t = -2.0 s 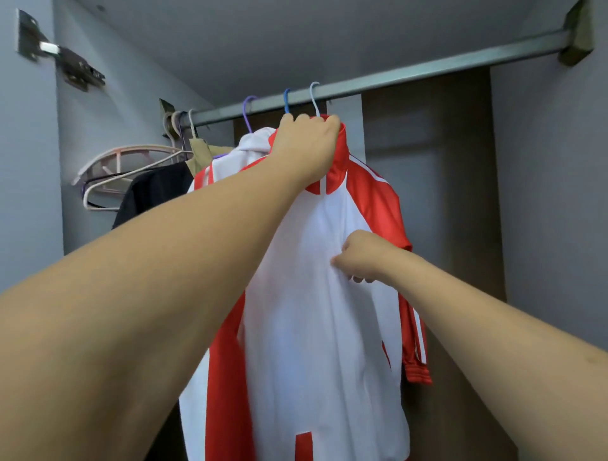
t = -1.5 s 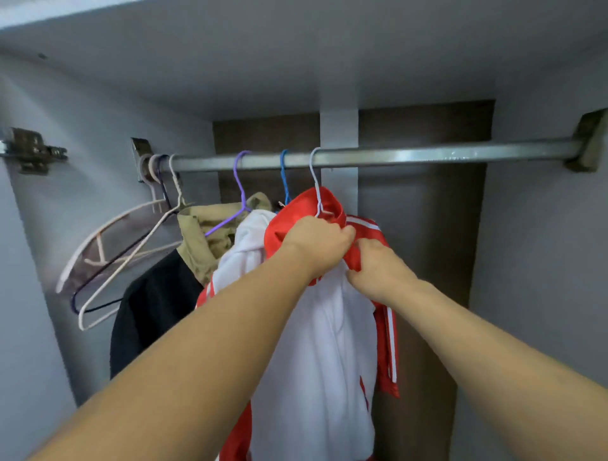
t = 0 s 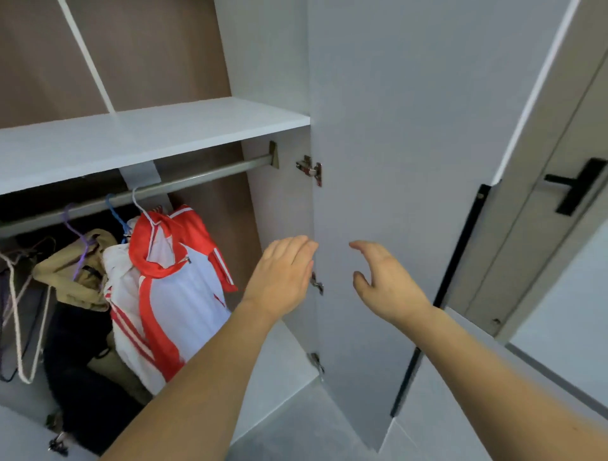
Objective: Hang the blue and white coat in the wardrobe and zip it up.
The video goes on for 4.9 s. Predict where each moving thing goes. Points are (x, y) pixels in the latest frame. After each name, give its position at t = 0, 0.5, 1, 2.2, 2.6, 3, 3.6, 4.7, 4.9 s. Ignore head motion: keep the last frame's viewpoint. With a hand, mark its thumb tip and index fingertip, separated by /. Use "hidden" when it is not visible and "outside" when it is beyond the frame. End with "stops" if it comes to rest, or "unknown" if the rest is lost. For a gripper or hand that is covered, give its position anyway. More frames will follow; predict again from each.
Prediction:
blue and white coat: hidden outside outside outside outside outside hidden (216, 417) (204, 371)
left hand: (307, 263)/(309, 246) outside outside outside outside outside unknown
right hand: (357, 272)/(351, 243) outside outside outside outside outside unknown

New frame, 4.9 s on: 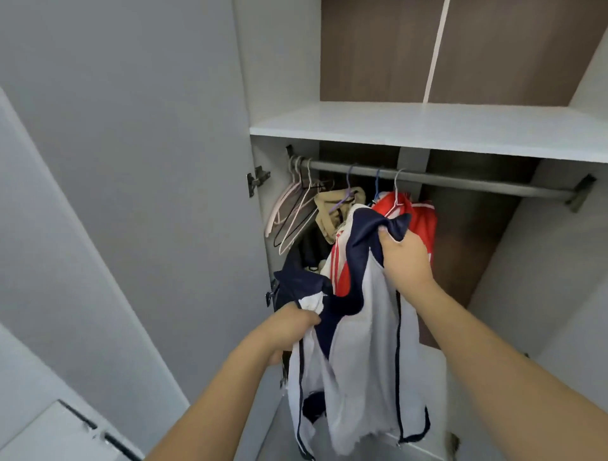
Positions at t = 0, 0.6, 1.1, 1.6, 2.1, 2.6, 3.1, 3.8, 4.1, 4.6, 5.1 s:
blue and white coat: (356, 337) (345, 259) (364, 276) (386, 317) (422, 330) (470, 345) (505, 332) (420, 323) (401, 300) (380, 295) (403, 284)
peach plastic hanger: (302, 204) (301, 185) (302, 178) (325, 223) (404, 227) (452, 259) (516, 199) (467, 220) (438, 188) (408, 201) (415, 197)
left hand: (316, 322)/(321, 322) (300, 215)/(296, 218) (291, 202)/(294, 211) (286, 243)/(290, 259) (344, 240)/(345, 265) (405, 269)/(410, 287) (407, 232)/(416, 207) (332, 186)/(335, 204) (399, 173)/(410, 184) (370, 223)/(372, 219) (396, 211)/(397, 212)
right hand: (384, 227)/(379, 246) (374, 198)/(374, 206) (398, 215)/(400, 215) (410, 226)/(412, 230) (474, 229)/(476, 231) (492, 233)/(487, 238) (538, 187)/(541, 208) (497, 212)/(525, 241) (445, 197)/(463, 221) (413, 208)/(415, 208) (444, 222)/(444, 222)

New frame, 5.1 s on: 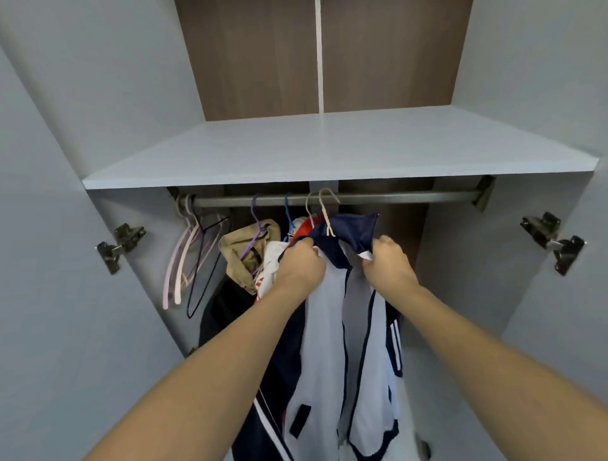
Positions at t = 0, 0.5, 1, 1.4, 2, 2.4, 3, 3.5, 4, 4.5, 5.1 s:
blue and white coat: (337, 337) (339, 303) (319, 292) (313, 301) (321, 351) (326, 367) (326, 380) (325, 378) (326, 379) (325, 376) (329, 372)
peach plastic hanger: (329, 228) (339, 225) (340, 233) stops
left hand: (311, 252)/(313, 251) (323, 251)/(325, 251) (333, 322)/(339, 304) (343, 395)/(341, 389) (348, 393)/(351, 390) (351, 418)/(351, 408) (343, 411)/(341, 408) (343, 407)/(343, 407) (348, 408)/(343, 402) (346, 405)/(347, 407) (361, 415)/(353, 415)
right hand: (365, 254)/(366, 253) (366, 265)/(367, 266) (366, 299)/(364, 302) (359, 351)/(361, 358) (376, 397)/(371, 394) (364, 411)/(361, 395) (355, 412)/(352, 405) (351, 406)/(348, 399) (351, 406)/(349, 404) (349, 406)/(351, 410) (355, 403)/(358, 405)

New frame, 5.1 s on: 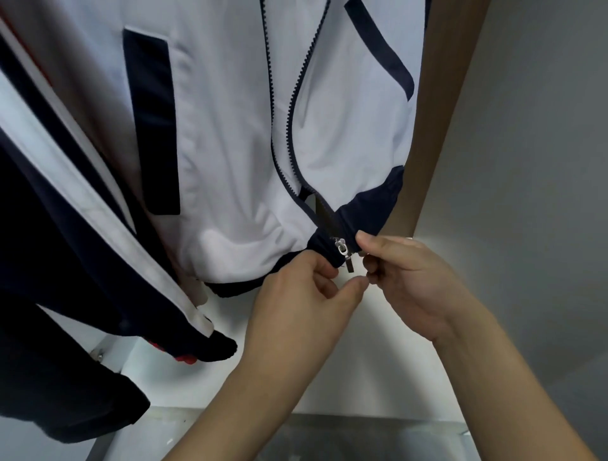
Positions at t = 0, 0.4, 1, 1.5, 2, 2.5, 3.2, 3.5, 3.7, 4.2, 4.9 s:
blue and white coat: (266, 143) (266, 140) (261, 106) (256, 80) outside outside hidden hidden hidden hidden hidden
left hand: (367, 276)/(342, 277) (341, 264)/(343, 293) (321, 228)/(318, 242) (295, 186)/(298, 190) (320, 32)/(318, 54) outside unknown
right hand: (348, 242)/(359, 253) (360, 235)/(376, 267) (362, 230)/(365, 257) (369, 239)/(382, 264) (359, 199)/(383, 222) outside outside outside outside outside unknown

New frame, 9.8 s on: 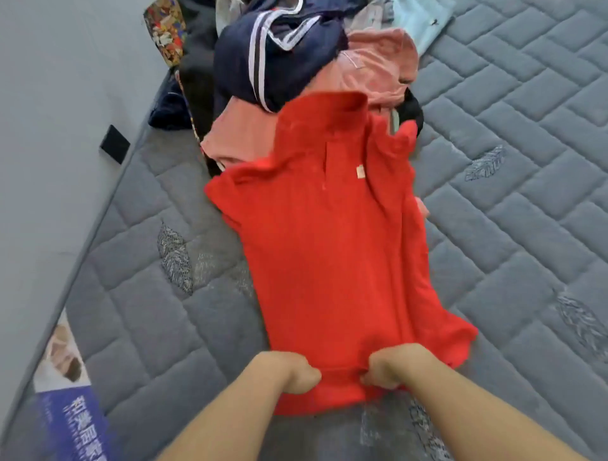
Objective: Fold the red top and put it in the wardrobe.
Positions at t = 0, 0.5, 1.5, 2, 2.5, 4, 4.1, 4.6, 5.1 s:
red polo top: (333, 261) (340, 310) (348, 354) (368, 359) (367, 319) (339, 320) (340, 325) (317, 331) (338, 328)
left hand: (313, 370)/(294, 370) (338, 393)/(317, 373) (339, 376)/(325, 367) (313, 261)/(309, 216) (348, 217)/(330, 188) (236, 267)/(218, 249) (237, 272)/(226, 267) (219, 297)/(208, 309) (225, 272)/(224, 286)
right hand: (359, 376)/(377, 373) (424, 319)/(441, 292) outside/(471, 457) (407, 276)/(429, 248) (444, 223)/(448, 223) (323, 261)/(315, 238) (289, 266)/(283, 238) (271, 220)/(271, 217) (316, 258)/(310, 222)

